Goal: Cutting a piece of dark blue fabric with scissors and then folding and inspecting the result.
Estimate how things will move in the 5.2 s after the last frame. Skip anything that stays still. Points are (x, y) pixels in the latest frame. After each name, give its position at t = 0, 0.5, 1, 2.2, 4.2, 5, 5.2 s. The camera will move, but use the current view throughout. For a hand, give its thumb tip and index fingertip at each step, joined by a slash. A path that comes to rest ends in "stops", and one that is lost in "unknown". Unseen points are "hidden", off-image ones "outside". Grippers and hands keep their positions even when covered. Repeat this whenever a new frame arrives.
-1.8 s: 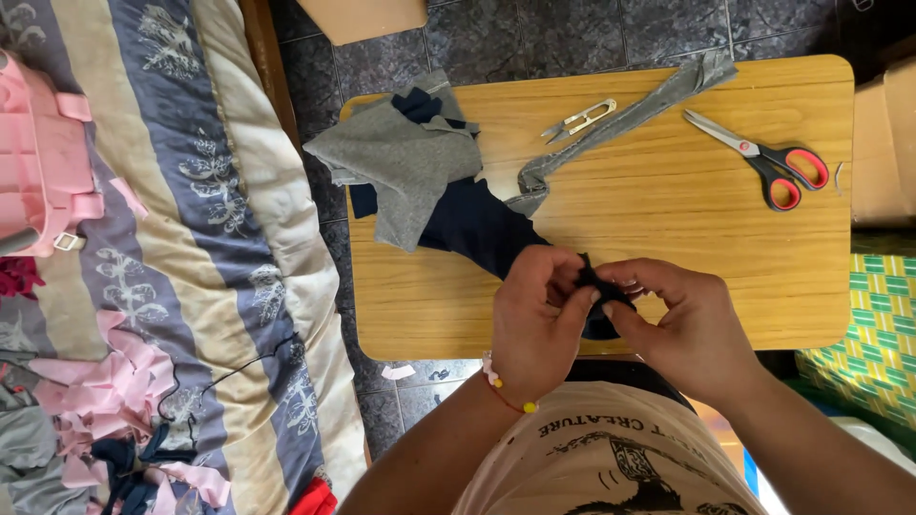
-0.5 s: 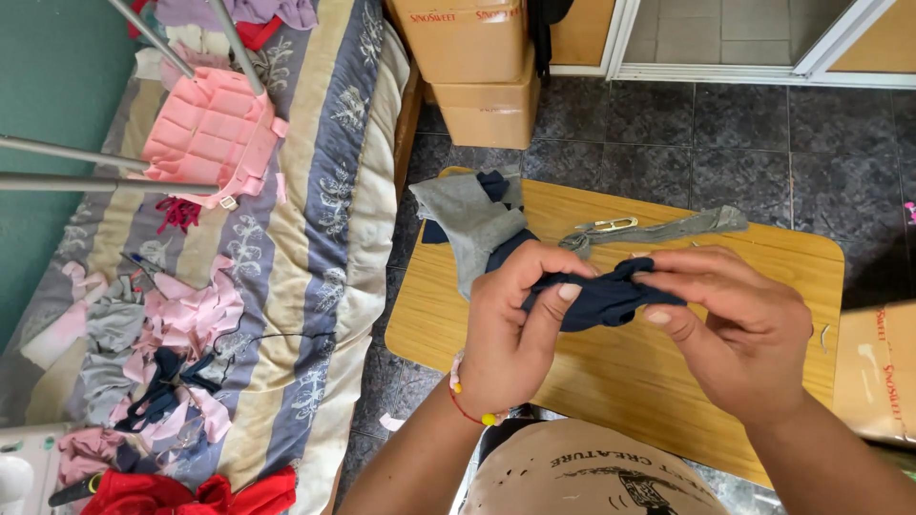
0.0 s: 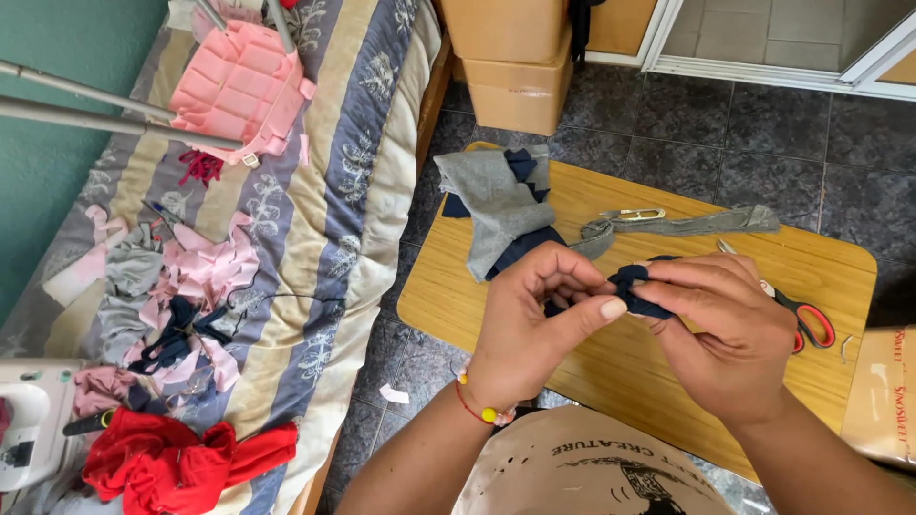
dark blue sleeveless top: (615, 286) (589, 299) (586, 303) (590, 298) (711, 145) (641, 374) (607, 369)
left hand: (618, 303)/(601, 282) (579, 295)/(593, 294) (579, 298)/(593, 299) (575, 309)/(579, 297) (604, 247)/(579, 224) (472, 300)/(467, 292) (476, 293)/(459, 286)
right hand: (657, 298)/(641, 288) (610, 318)/(608, 307) (615, 318)/(621, 310) (618, 313)/(637, 309) unknown

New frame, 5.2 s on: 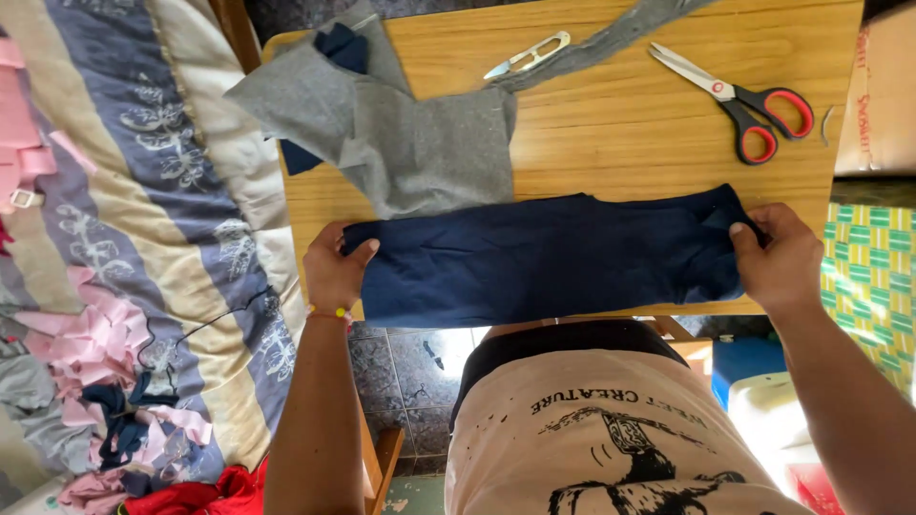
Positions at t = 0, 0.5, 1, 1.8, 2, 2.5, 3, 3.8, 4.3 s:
dark blue sleeveless top: (551, 260) (546, 256) (541, 251) (550, 250) (551, 249) (569, 242) (573, 242) (538, 249) (543, 251)
left hand: (372, 243)/(349, 245) (380, 233)/(369, 214) (652, 292)/(685, 235) (659, 298)/(695, 237) (659, 299)/(697, 237) (703, 288)/(739, 225) (700, 291)/(739, 229) (605, 297)/(580, 212) (559, 219)/(554, 193)
right hand: (742, 226)/(748, 222) (729, 224)/(733, 228) (737, 216)/(748, 213) (726, 217)/(737, 215) (741, 212)/(748, 211) (757, 244)/(759, 238) (749, 243)/(756, 237) (692, 237)/(692, 221) (684, 238)/(684, 222)

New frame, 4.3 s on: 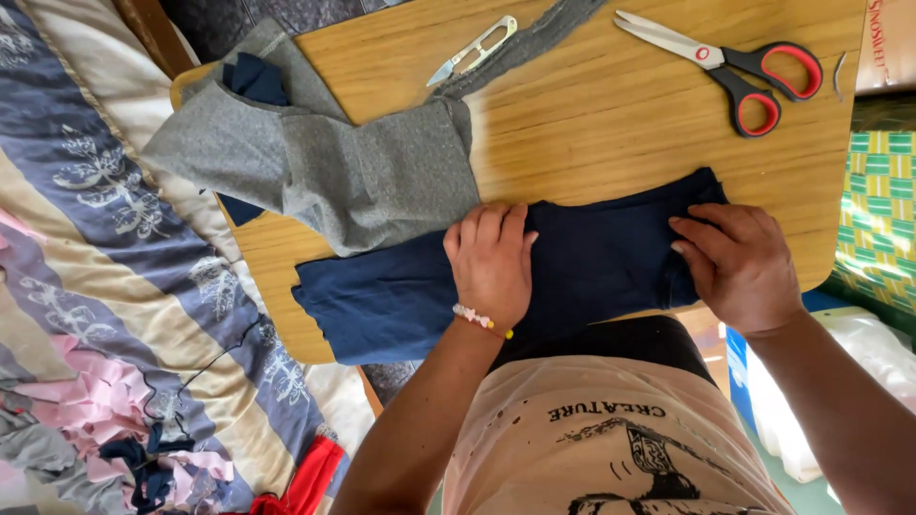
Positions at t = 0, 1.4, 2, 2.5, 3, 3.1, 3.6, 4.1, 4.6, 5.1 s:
dark blue sleeveless top: (522, 275) (513, 281) (519, 280) (503, 277) (547, 289) (561, 288) (580, 289) (570, 290) (554, 297) (524, 313)
red and black scissors: (723, 64) (723, 64) (723, 64) (728, 66) (876, 125) (860, 126) (812, 160) (802, 161) (809, 170) (796, 166)
left hand: (535, 238)/(525, 209) (618, 223)/(615, 213) (637, 241)/(646, 218) (774, 277)/(715, 198) (764, 227)/(717, 211) (760, 227)/(717, 215) (748, 239)/(719, 226) (759, 230)/(718, 223) (763, 231)/(723, 220) (697, 215)/(694, 198)
right hand: (679, 240)/(677, 223) (719, 196)/(716, 178) (757, 155)/(748, 151) (775, 106)/(792, 64) outside outside (906, 182)/(886, 146) (870, 194)/(876, 135) (870, 203)/(898, 146) (857, 202)/(882, 131)

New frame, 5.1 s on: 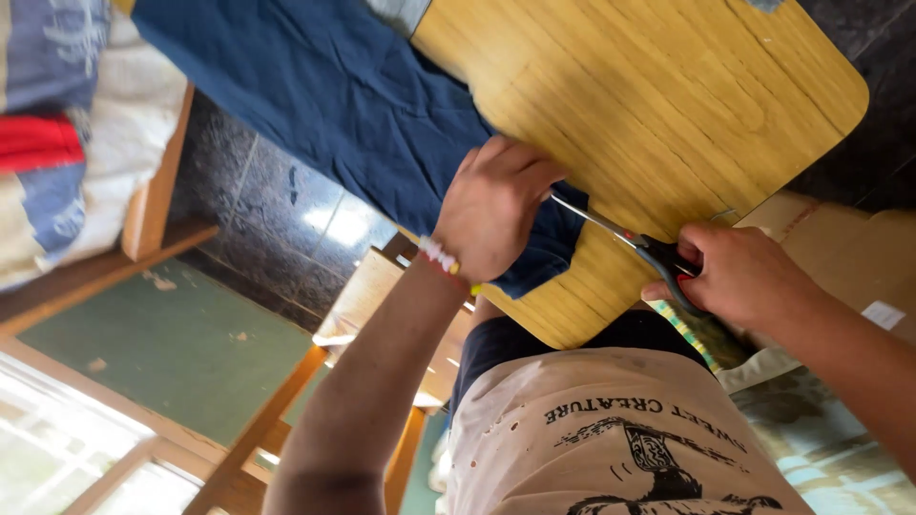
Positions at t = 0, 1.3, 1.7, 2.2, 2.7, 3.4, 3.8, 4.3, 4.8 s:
dark blue sleeveless top: (358, 122) (368, 85) (372, 80) (386, 80) (387, 78) (376, 68) (372, 69) (366, 63) (362, 57)
red and black scissors: (641, 245) (634, 248) (624, 242) (613, 238) (606, 233) (594, 229) (586, 225) (568, 221) (561, 216)
left hand: (558, 189)/(569, 177) (572, 178)/(591, 201) (578, 183)/(592, 199) (585, 189)/(594, 200) (588, 190)/(596, 199) stops
right hand: (643, 302)/(701, 273) (624, 303)/(675, 281) (611, 296)/(662, 275) (601, 292)/(650, 272) (590, 288)/(639, 269) (577, 283)/(624, 273) (573, 278)/(613, 263) (580, 273)/(600, 262) (544, 266)/(591, 262)

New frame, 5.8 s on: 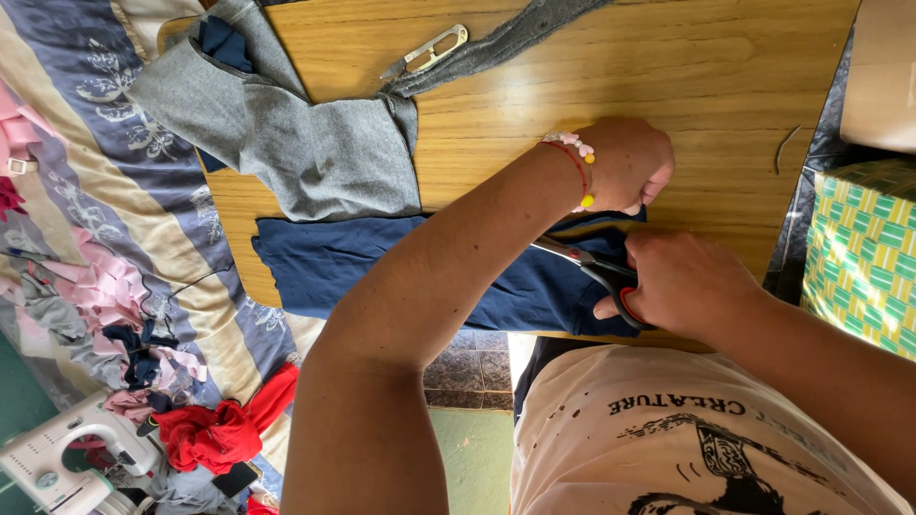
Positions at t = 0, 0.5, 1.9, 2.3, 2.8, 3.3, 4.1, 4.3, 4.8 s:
dark blue sleeveless top: (386, 253) (387, 250) (365, 251) (365, 251) (365, 251) (441, 264) (446, 276) (453, 266) (436, 262)
red and black scissors: (590, 260) (579, 260) (556, 260) (571, 264) (727, 167) (653, 151) (641, 146) stops
narrow dark blue fabric strip: hidden (601, 212) (601, 207) (592, 183) (634, 63) stops
left hand: (624, 201)/(638, 204) (635, 203)/(642, 199) (636, 199)/(643, 195) (618, 149)/(648, 157) (550, 180)/(574, 162) (629, 314)/(611, 252) (353, 350)/(325, 346) (294, 312)/(270, 306) (260, 274)/(238, 260)
right hand: (604, 312)/(642, 276) (589, 305)/(632, 274) (558, 305)/(602, 281) (574, 311)/(625, 285) (724, 244)/(803, 175) (688, 221)/(703, 164) (636, 280)/(627, 237) (636, 268)/(634, 229) (686, 215)/(705, 179)

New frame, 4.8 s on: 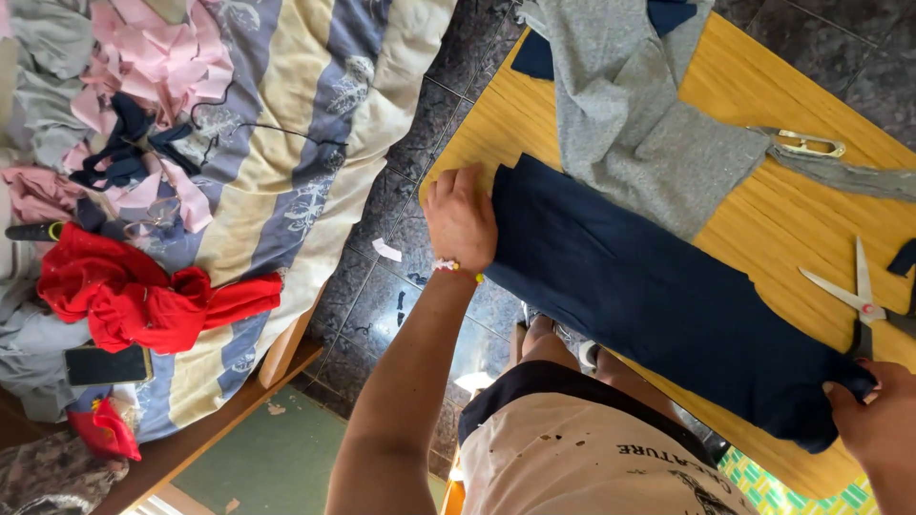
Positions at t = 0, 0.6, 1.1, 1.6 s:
left hand: (489, 193)/(480, 165) (526, 178)/(537, 171) (521, 269)/(546, 265) (521, 199)/(507, 209)
right hand: (828, 384)/(859, 367) (825, 393)/(847, 349) (775, 356)/(802, 319) (711, 315)/(717, 274)

